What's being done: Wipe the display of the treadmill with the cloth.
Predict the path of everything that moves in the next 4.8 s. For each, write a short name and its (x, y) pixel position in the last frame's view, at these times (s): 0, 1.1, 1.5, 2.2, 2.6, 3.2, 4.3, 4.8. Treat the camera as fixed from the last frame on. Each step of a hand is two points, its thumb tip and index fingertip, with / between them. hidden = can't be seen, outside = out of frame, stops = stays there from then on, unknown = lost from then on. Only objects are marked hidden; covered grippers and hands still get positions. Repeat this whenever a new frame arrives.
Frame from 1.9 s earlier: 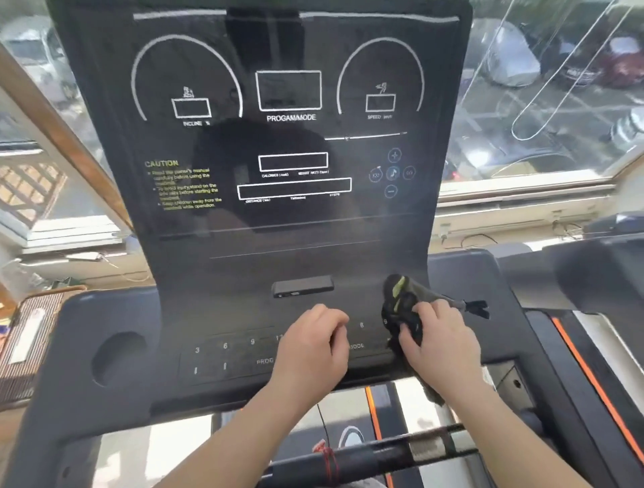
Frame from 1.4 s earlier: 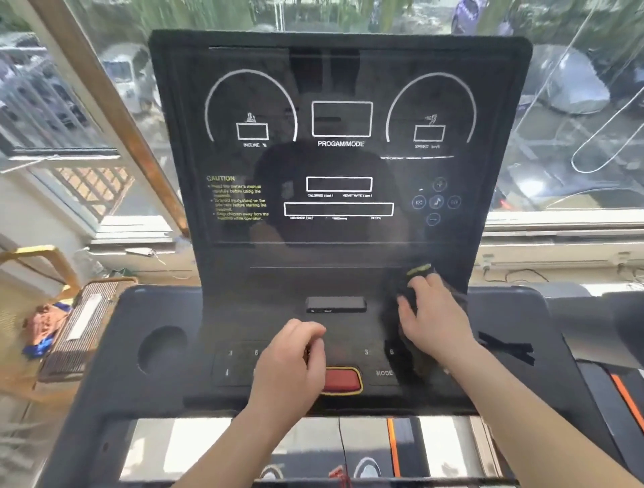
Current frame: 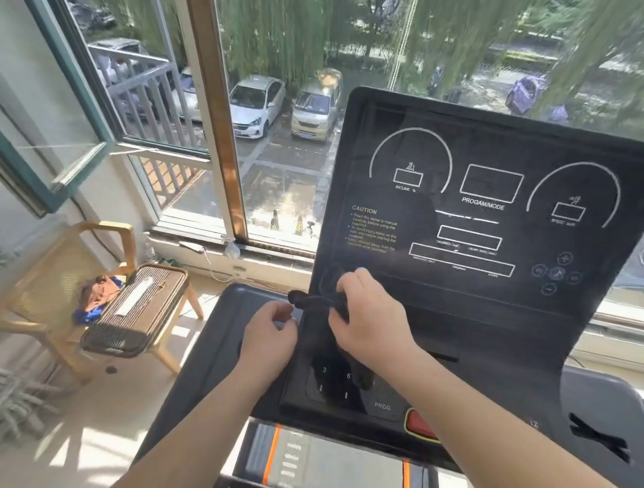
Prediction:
dark gray cleaning cloth: (334, 312) (334, 283) (348, 279) (548, 329) (589, 354) (588, 318) (626, 205) (623, 151)
left hand: (291, 317)/(293, 303) (301, 324)/(305, 313) (303, 308)/(306, 296) (497, 341)/(511, 337) (577, 383)/(598, 349) (626, 382)/(605, 348) (593, 224)/outside (598, 180)/(641, 141)
right hand: (330, 304)/(338, 296) (343, 302)/(339, 299) (371, 304)/(358, 291) (568, 362)/(564, 339) (594, 355)/(577, 344) (597, 299)/(617, 309) outside/(625, 174) outside/(624, 174)

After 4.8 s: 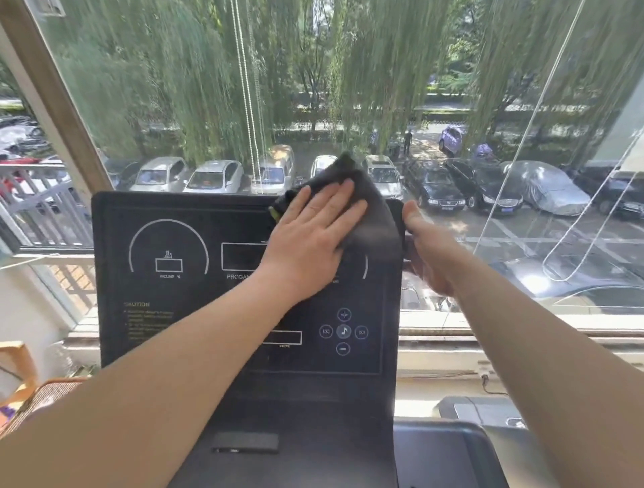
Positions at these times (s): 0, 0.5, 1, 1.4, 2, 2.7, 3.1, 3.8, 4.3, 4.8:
dark gray cleaning cloth: (344, 209) (356, 359) (336, 286) (342, 292) (312, 357) (271, 288) (153, 238) (179, 360) (271, 326) (250, 400)
left hand: (336, 237)/(354, 199) (326, 372)/(361, 362) (312, 311)/(348, 286) (330, 336)/(359, 301) (300, 402)/(321, 367) (240, 313)/(277, 294) (141, 278)/(148, 241) (164, 394)/(172, 362) (260, 360)/(270, 331) (230, 427)/(250, 403)
right hand: (404, 202)/(377, 224) (413, 235)/(384, 267) (407, 260)/(394, 272) (407, 260)/(387, 276) (410, 265)/(402, 282) (311, 226)/(305, 200) (191, 214)/(209, 187) (193, 241)/(207, 196) (310, 329)/(296, 341) (297, 411)/(283, 416)

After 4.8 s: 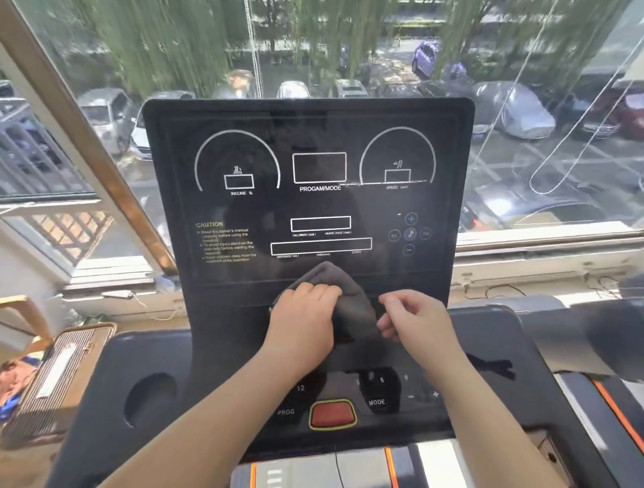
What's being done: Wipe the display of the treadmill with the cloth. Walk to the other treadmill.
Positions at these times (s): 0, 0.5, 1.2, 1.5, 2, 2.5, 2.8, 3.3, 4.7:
dark gray cleaning cloth: (332, 300) (243, 360) (360, 421) outside hidden hidden hidden hidden outside
left hand: (321, 322)/(332, 303) (238, 365)/(240, 349) (351, 397)/(364, 402) outside unknown
right hand: (390, 298)/(378, 304) (348, 330)/(338, 338) (406, 386)/(380, 392) outside unknown

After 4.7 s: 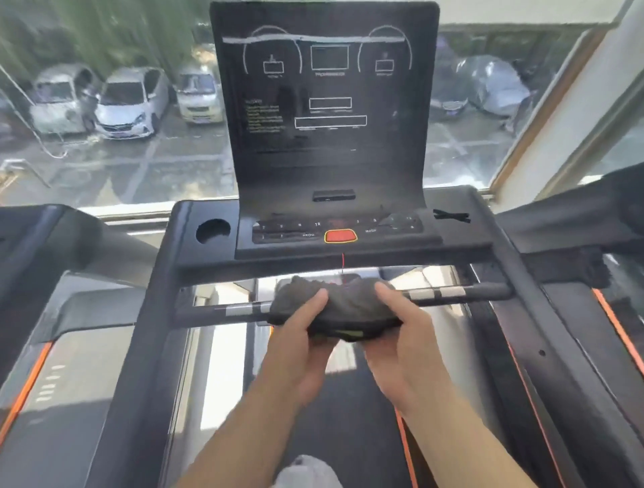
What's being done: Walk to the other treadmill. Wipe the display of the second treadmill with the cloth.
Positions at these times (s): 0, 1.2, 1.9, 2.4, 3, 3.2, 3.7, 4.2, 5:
dark gray cleaning cloth: (337, 307) (270, 133) (237, 22) (245, 81) (266, 68) (253, 45) (248, 41) (241, 41) (324, 94)
left hand: (331, 297)/(341, 292) (254, 111)/(274, 130) (261, 54)/(241, 3) (249, 106)/(253, 67) (265, 90)/(285, 60) (275, 72)/(270, 28) (272, 67)/(263, 23) (258, 69)/(255, 21) (327, 121)/(343, 78)
right hand: (371, 294)/(355, 289) (258, 81)/(275, 95) outside/(299, 0) outside/(302, 1) outside outside outside outside (366, 7)/outside

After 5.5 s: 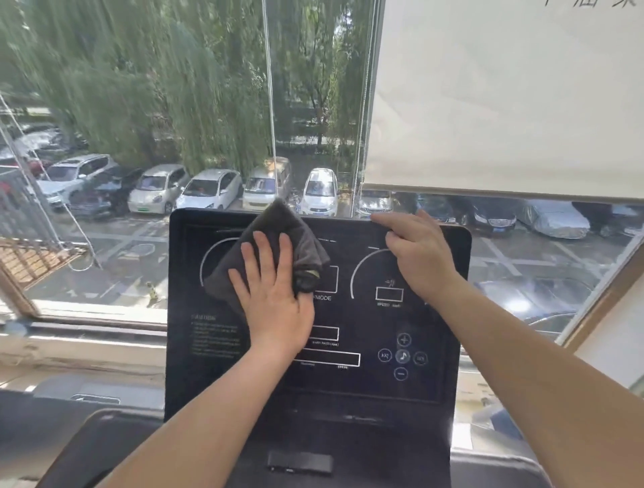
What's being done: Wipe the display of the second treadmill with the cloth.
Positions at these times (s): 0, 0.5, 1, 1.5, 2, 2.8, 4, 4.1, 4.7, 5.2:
dark gray cleaning cloth: (269, 257) (289, 287) (354, 336) (351, 343) (399, 329) (417, 265) (403, 325) (409, 299) (416, 271) (410, 418)
left hand: (303, 283)/(282, 236) (308, 316)/(314, 267) (361, 370)/(382, 317) (353, 375)/(379, 330) (408, 363)/(433, 315) (423, 282)/(456, 239) (392, 344)/(435, 324) (397, 319)/(436, 286) (411, 290)/(446, 254) (406, 447)/(432, 425)
right hand: (391, 233)/(369, 215) (393, 242)/(371, 215) (385, 236)/(371, 214) (400, 241)/(395, 215) (451, 240)/(435, 222) (461, 222)/(438, 219) (464, 289)/(450, 282) (474, 291)/(445, 293) (486, 345)/(446, 342) (476, 408)/(448, 411)

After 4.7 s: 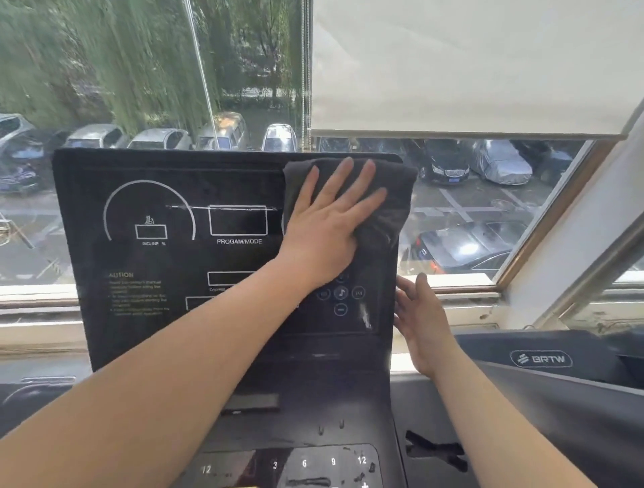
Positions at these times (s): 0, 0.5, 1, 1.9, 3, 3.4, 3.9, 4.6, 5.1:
dark gray cleaning cloth: (348, 204) (350, 349) (299, 368) (252, 368) (355, 419) (358, 458) (350, 430) (288, 369) (307, 366)
left hand: (344, 226)/(377, 184) (346, 375)/(372, 353) (287, 385)/(311, 357) (235, 385)/(254, 347) (345, 428)/(366, 403) (338, 470)/(360, 433) (331, 434)/(349, 410) (267, 380)/(289, 352) (291, 392)/(311, 364)
right hand: (420, 274)/(385, 276) (411, 332)/(386, 338) (391, 364)/(390, 343) (383, 367)/(387, 346) (409, 395)/(389, 399) (395, 401)/(381, 405) (395, 379)/(393, 372) (386, 357)/(380, 362) (379, 377)/(377, 376)

